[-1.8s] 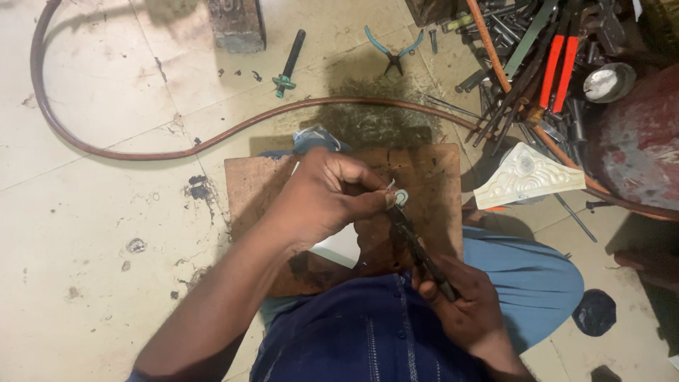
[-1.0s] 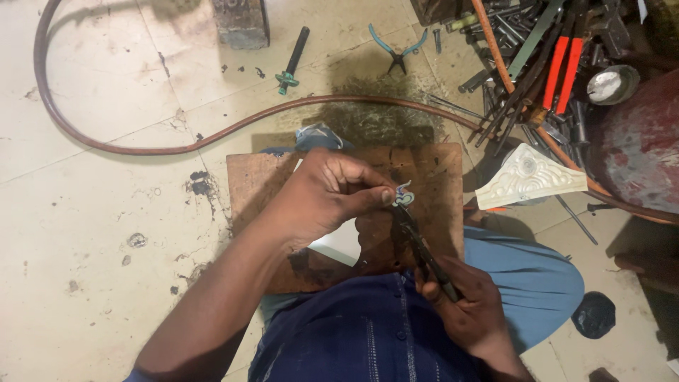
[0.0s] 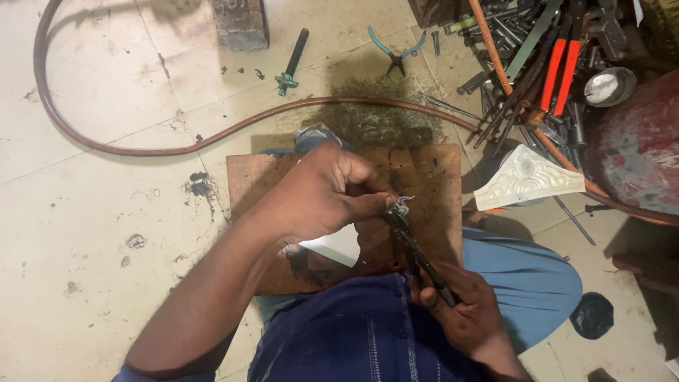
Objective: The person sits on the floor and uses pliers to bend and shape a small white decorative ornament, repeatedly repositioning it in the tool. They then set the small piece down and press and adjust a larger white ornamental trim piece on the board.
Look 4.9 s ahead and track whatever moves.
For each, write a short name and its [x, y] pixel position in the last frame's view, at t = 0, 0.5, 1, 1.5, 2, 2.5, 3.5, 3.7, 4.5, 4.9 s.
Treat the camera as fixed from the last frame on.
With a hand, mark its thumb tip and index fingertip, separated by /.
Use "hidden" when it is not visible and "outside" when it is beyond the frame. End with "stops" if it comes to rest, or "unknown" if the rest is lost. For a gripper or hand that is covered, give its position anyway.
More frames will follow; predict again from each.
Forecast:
small white ornament: [401, 205] [396, 205] [406, 216] [406, 214] [410, 214] [412, 204] [408, 211] [412, 215] [422, 203] [424, 208]
left hand: [393, 205]/[389, 211] [384, 211]/[392, 208] [406, 214]/[395, 214] [409, 207]/[389, 212] [410, 207]/[391, 212] [412, 194]/[406, 207] [413, 204]/[403, 213] [412, 208]/[400, 219] [423, 195]/[420, 205] [424, 200]/[418, 211]
right hand: [418, 290]/[415, 276] [417, 292]/[414, 282] [428, 298]/[421, 253] [427, 292]/[419, 264] [426, 293]/[417, 266] [426, 290]/[418, 279] [428, 296]/[421, 253] [427, 295]/[418, 259] [432, 290]/[427, 281] [433, 292]/[426, 265]

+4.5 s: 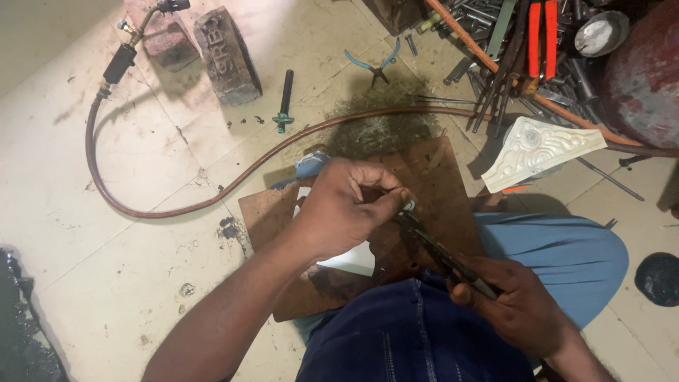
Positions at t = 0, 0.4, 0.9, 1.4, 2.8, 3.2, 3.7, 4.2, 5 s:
small white ornament: [410, 204] [412, 208] [411, 207] [404, 224] [414, 208] [416, 200] [417, 193] [421, 190] [420, 187]
left hand: [407, 196]/[408, 206] [410, 200]/[408, 213] [406, 199]/[407, 210] [405, 213]/[394, 221] [400, 200]/[405, 205] [404, 195]/[410, 199] [405, 188]/[416, 189] stops
right hand: [452, 290]/[448, 280] [452, 291]/[441, 264] [453, 291]/[446, 255] [465, 302]/[445, 250] [457, 293]/[449, 272] [455, 292]/[453, 282] [453, 289]/[441, 274] [449, 285]/[440, 275] [451, 284]/[443, 268]

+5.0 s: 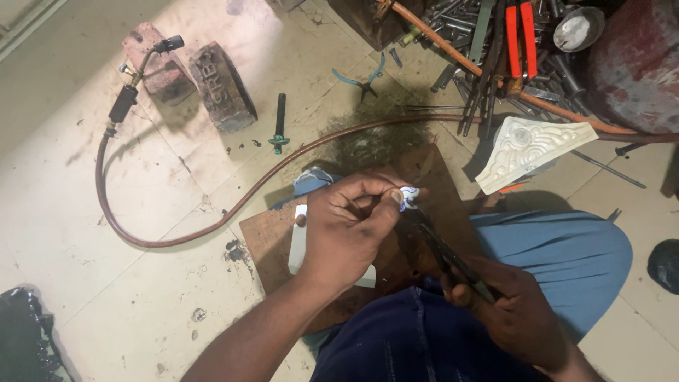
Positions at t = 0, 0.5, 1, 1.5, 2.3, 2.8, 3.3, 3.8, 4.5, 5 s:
dark metal pliers: [445, 253] [445, 252] [444, 254] [443, 252] [451, 243] [465, 248] [452, 251] [454, 250] [458, 248] [459, 251]
small white ornament: [408, 197] [405, 196] [405, 198] [404, 196] [389, 207] [390, 210] [394, 214] [395, 210] [398, 211] [398, 218]
left hand: [397, 197]/[404, 196] [396, 202]/[400, 199] [396, 204]/[401, 202] [395, 204]/[401, 200] [376, 219]/[374, 211] [379, 212]/[388, 195] [382, 212]/[395, 199] [381, 206]/[393, 194] [386, 202]/[397, 193] [383, 209]/[396, 200]
right hand: [452, 289]/[444, 274] [451, 286]/[442, 279] [447, 288]/[438, 269] [442, 284]/[441, 265] [463, 281]/[449, 226] [472, 283]/[459, 231] [463, 288]/[451, 257] [465, 291]/[465, 282] [470, 287]/[462, 271] [469, 290]/[465, 274]

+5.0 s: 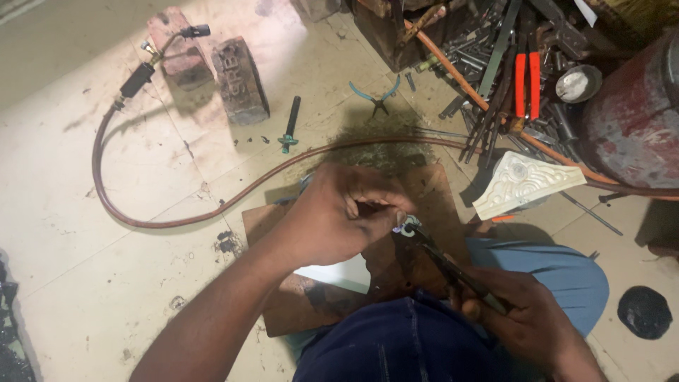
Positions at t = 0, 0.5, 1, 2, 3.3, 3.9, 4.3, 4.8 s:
dark metal pliers: [453, 268] [448, 273] [442, 274] [436, 279] [431, 275] [433, 274] [431, 274] [432, 279]
small white ornament: [407, 225] [403, 232] [401, 231] [394, 237] [394, 231] [400, 227] [403, 221] [398, 229]
left hand: [394, 215]/[407, 208] [394, 220]/[406, 217] [391, 219]/[407, 216] [395, 225]/[400, 223] [384, 220]/[393, 216] [393, 219]/[395, 218] [397, 211]/[399, 214] [389, 221]/[395, 225]
right hand: [459, 306]/[455, 291] [457, 310]/[450, 291] [449, 311]/[446, 298] [445, 317]/[431, 283] [438, 311]/[424, 286] [440, 308]/[430, 298] [435, 308]/[423, 292] [436, 314]/[428, 303]

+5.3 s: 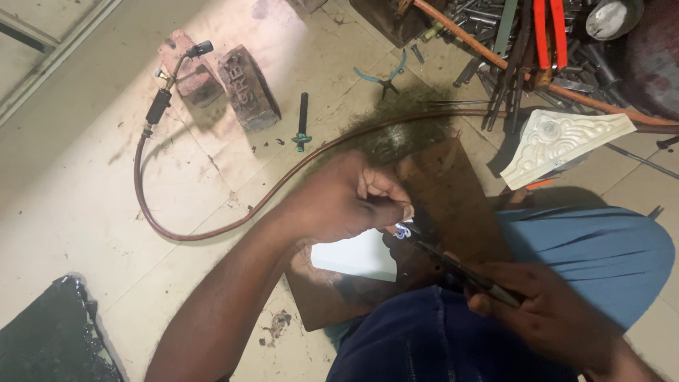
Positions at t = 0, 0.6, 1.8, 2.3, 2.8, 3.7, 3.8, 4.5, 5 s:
dark metal pliers: [456, 266] [457, 265] [454, 255] [453, 253] [455, 256] [458, 256] stops
small white ornament: [403, 228] [406, 228] [414, 204] [416, 202] [414, 205] [419, 210] [420, 209] [423, 205] [424, 201]
left hand: [404, 215]/[408, 215] [409, 212]/[408, 214] [408, 196]/[411, 201] [408, 197]/[416, 198] [407, 198]/[412, 198] [415, 197]/[414, 209] [416, 195]/[416, 207] stops
right hand: [471, 306]/[457, 277] [468, 302]/[456, 280] [462, 293]/[453, 270] [464, 293]/[457, 292] [461, 293]/[451, 275] [470, 295]/[464, 290] [473, 294]/[467, 290] stops

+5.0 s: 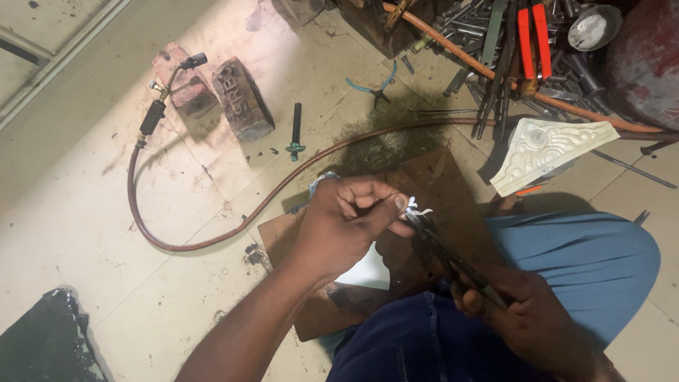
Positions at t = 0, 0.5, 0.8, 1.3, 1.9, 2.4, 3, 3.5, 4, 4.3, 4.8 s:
dark metal pliers: [452, 259] [451, 258] [451, 257] [462, 268] [473, 289] [473, 288] [473, 290] [469, 291] [465, 294] [461, 296] [450, 298]
small white ornament: [414, 209] [414, 210] [413, 208] [421, 221] [426, 260] [426, 262] [422, 267] [415, 272] [409, 278] [404, 279] [394, 280]
left hand: [403, 203]/[407, 211] [402, 207]/[411, 207] [402, 206]/[411, 206] [403, 224]/[415, 210] [400, 254]/[414, 238] [400, 260]/[416, 241] [399, 260]/[417, 245] [398, 265]/[415, 248] [389, 267]/[406, 260] [381, 270]/[385, 271] [371, 268]/[385, 266]
right hand: [463, 296]/[458, 292] [460, 295]/[454, 288] [459, 296]/[453, 284] [466, 303]/[460, 284] [477, 321]/[466, 273] [474, 325]/[461, 271] [478, 325]/[464, 269] [479, 326]/[459, 270] [475, 328]/[451, 271] [477, 333]/[449, 273] [464, 333]/[444, 280]

